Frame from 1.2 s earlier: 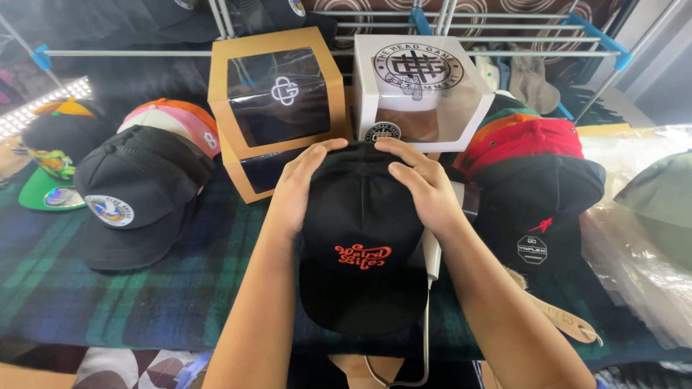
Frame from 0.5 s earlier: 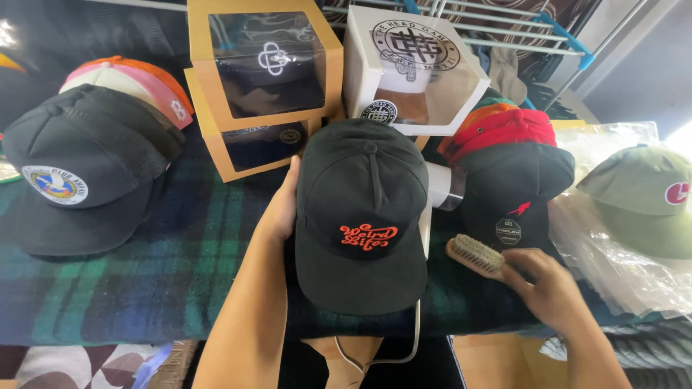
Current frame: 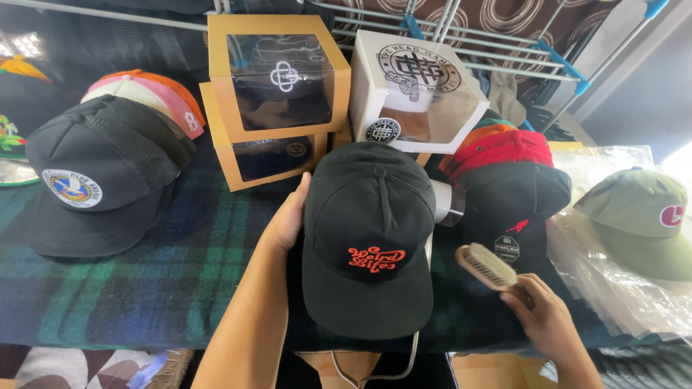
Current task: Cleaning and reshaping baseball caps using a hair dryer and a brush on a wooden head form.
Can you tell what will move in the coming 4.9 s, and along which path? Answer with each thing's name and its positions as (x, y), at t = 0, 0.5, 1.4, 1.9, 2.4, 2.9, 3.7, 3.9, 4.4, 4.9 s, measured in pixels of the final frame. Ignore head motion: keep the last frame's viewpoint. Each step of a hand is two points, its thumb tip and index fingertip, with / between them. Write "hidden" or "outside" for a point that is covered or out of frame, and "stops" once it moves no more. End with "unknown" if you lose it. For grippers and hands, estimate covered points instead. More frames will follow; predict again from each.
wooden bristle brush: (497, 274) (452, 253) (403, 179) (440, 155) (440, 195) (422, 163) (439, 197) (422, 216) (452, 189) (441, 211)
right hand: (506, 296)/(511, 285) (486, 248)/(471, 228) (452, 177)/(425, 163) (467, 185)/(451, 150) (445, 221)/(437, 217) (446, 196)/(436, 167) (456, 215)/(445, 187) (476, 219)/(464, 207) (479, 230)/(473, 200) (466, 237)/(447, 210)

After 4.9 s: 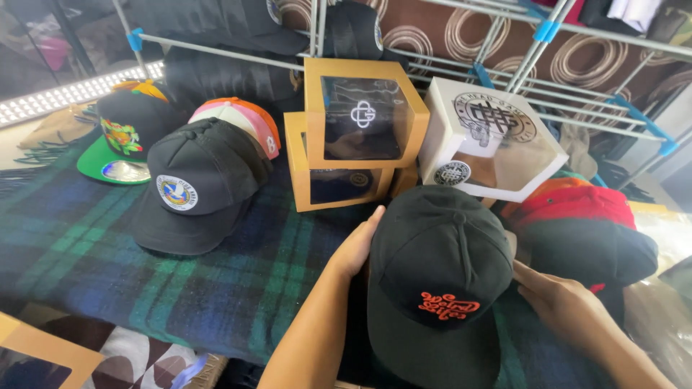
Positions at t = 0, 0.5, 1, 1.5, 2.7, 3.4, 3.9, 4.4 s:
wooden bristle brush: (512, 257) (504, 207) (481, 244) (521, 266) (572, 323) (533, 268) (554, 266) (536, 250)
left hand: (382, 202)/(406, 223) (381, 203)/(405, 222) (380, 203)/(399, 208) (383, 194)/(397, 205) (383, 204)/(398, 211) (393, 201)/(401, 213) (395, 197)/(404, 208) (387, 204)/(396, 214)
right hand: (531, 287)/(511, 256) (527, 246)/(520, 214) (532, 260)/(511, 240) (537, 297)/(529, 260) (597, 340)/(587, 320) (546, 311)/(558, 283) (567, 321)/(566, 308) (551, 300)/(546, 279)

